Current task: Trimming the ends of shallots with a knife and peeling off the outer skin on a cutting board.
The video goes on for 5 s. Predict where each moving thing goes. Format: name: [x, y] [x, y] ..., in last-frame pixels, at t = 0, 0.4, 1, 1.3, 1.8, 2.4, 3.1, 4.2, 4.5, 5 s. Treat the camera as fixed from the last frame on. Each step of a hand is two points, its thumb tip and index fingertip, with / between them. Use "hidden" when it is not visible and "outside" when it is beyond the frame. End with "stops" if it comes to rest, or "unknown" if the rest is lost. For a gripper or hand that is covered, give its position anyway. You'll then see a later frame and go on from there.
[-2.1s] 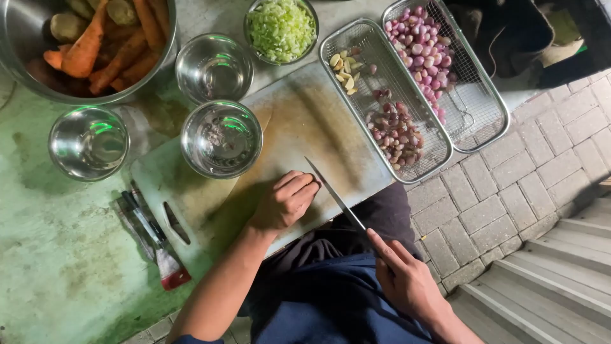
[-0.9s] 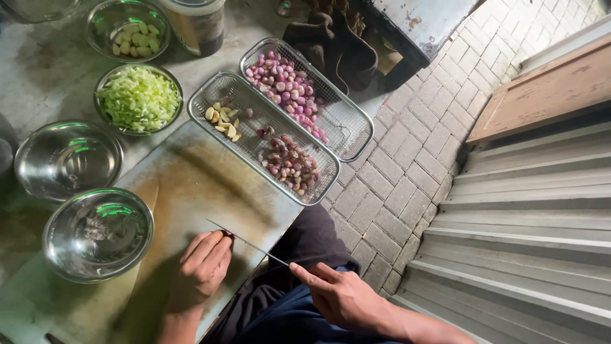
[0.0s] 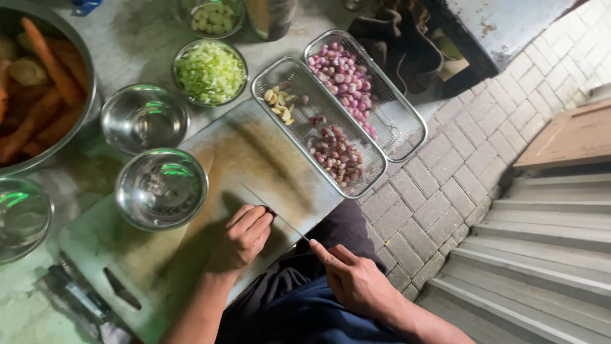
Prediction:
left hand: [259, 213]/[266, 225] [261, 217]/[261, 229] [259, 217]/[257, 230] [259, 213]/[260, 222] [264, 223]/[273, 221] [263, 214]/[266, 214] [268, 214]/[266, 212] [264, 215]/[267, 219] [265, 216]/[270, 217] [258, 210]/[264, 217]
right hand: [332, 269]/[313, 242] [320, 262]/[302, 237] [316, 262]/[297, 239] [323, 269]/[311, 242] [324, 279]/[313, 251] [318, 273]/[308, 245] [315, 271]/[304, 241] stops

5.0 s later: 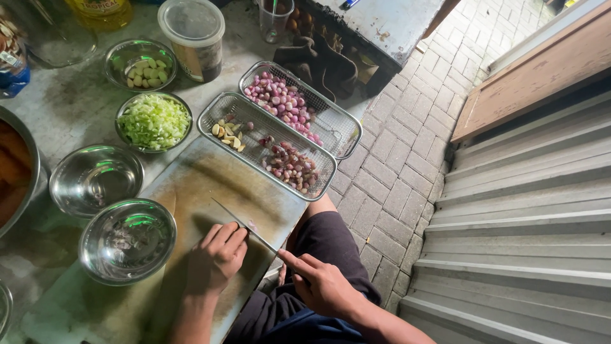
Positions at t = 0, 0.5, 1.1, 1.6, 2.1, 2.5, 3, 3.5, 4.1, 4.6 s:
kitchen knife: [264, 242] [266, 242] [273, 237] [269, 239] [269, 239] [273, 242] [277, 246] [275, 243] [267, 237] [288, 251]
small purple shallot: [244, 228] [246, 228] [249, 227] [254, 236] stops
left hand: [232, 234]/[240, 238] [211, 224]/[217, 230] [243, 236]/[250, 237] [252, 239]/[252, 241] [250, 238]/[251, 246] [245, 238]/[249, 247] [250, 237]/[249, 248] [247, 237]/[246, 252] stops
right hand: [298, 276]/[280, 250] [298, 274]/[281, 248] [301, 269]/[287, 244] [300, 271]/[285, 246] [300, 272]/[285, 246] [304, 275]/[288, 249] [311, 277]/[295, 253] [311, 274]/[292, 252] [301, 266]/[284, 245] [323, 280]/[306, 257]

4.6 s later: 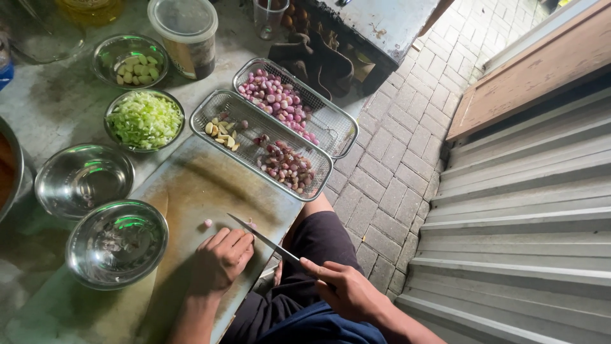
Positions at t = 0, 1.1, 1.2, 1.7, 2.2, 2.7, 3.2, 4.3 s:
left hand: [239, 239]/[243, 250] [241, 235]/[242, 251] [240, 235]/[242, 251] [242, 236]/[245, 246] [240, 234]/[244, 243] [239, 231]/[242, 236] [241, 235]/[240, 245] [237, 231]/[242, 235]
right hand: [319, 282]/[301, 258] [307, 274]/[289, 249] [308, 276]/[290, 251] [316, 283]/[298, 258] [314, 283]/[297, 260] [315, 283]/[296, 258] [309, 285]/[292, 261] [303, 284]/[287, 256]

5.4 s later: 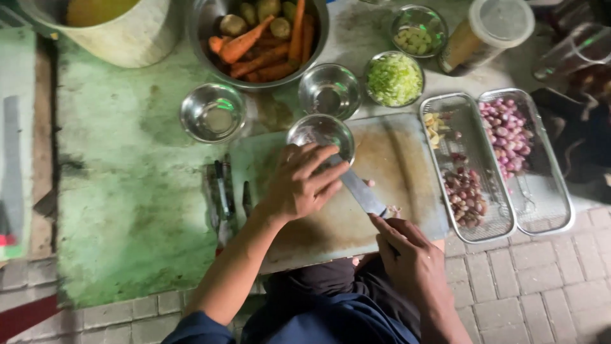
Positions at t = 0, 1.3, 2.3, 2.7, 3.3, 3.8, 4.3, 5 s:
kitchen knife: [370, 203] [410, 278] [383, 240] [363, 212] [414, 246] [409, 246] [409, 251] [407, 252]
left hand: [339, 179]/[345, 163] [385, 213]/[393, 211] [369, 181]/[369, 174] [353, 182]/[354, 142] [342, 159]/[330, 169] [375, 210]/[384, 195] [387, 224]/[392, 225] [384, 228]/[392, 232]
right hand: [382, 235]/[370, 217] [420, 311]/[421, 282] [398, 272]/[394, 245] [378, 235]/[369, 207] [422, 281]/[421, 251] [415, 278]/[417, 252] [414, 281]/[416, 256] [412, 284]/[415, 258]

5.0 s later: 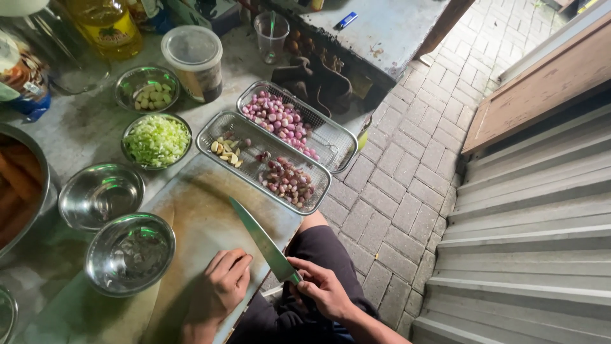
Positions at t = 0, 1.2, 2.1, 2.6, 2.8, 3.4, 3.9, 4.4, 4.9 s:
kitchen knife: [277, 261] [279, 272] [288, 287] [284, 284] [282, 283] [283, 283] [297, 271] [292, 284] [290, 284]
left hand: [242, 262]/[250, 260] [231, 260]/[239, 269] [233, 261]/[237, 271] [233, 260]/[238, 270] [236, 260]/[238, 271] [244, 256]/[247, 266] [242, 259]/[240, 266] [235, 257]/[239, 266] [245, 258]/[247, 263]
right hand: [299, 282]/[287, 259] [311, 309]/[294, 279] [327, 325]/[306, 298] [322, 320]/[300, 294] [319, 318]/[296, 291] [320, 318]/[298, 293] [329, 306]/[311, 279] [330, 316]/[308, 291] [329, 315]/[306, 292]

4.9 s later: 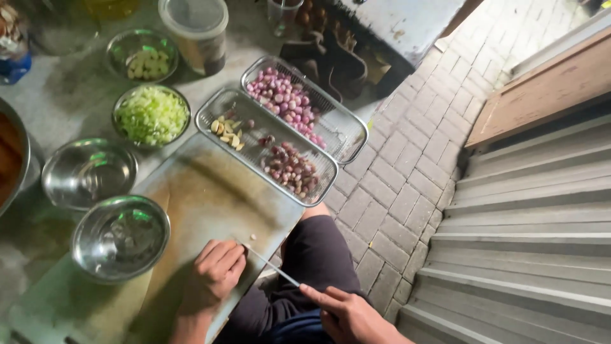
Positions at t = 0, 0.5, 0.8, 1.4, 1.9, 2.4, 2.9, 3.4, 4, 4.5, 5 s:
kitchen knife: [286, 276] [283, 275] [281, 272] [285, 273] [286, 264] [287, 278] [287, 272] [273, 263] [293, 265] [290, 273] [280, 270]
left hand: [242, 247]/[244, 253] [240, 247]/[243, 253] [241, 247]/[243, 251] [242, 247]/[245, 250] [240, 246]/[243, 255] [241, 247]/[241, 256] [232, 246]/[232, 261] [230, 246]/[229, 265] [233, 246]/[233, 262] stops
right hand: [325, 309]/[303, 285] [324, 313]/[297, 284] [317, 306]/[296, 282] [321, 306]/[300, 281] [321, 299]/[300, 274] [321, 310]/[299, 282] [324, 312]/[305, 282] [306, 300]/[287, 271] [326, 302]/[309, 274] [325, 308]/[305, 280] [313, 301]/[293, 271]

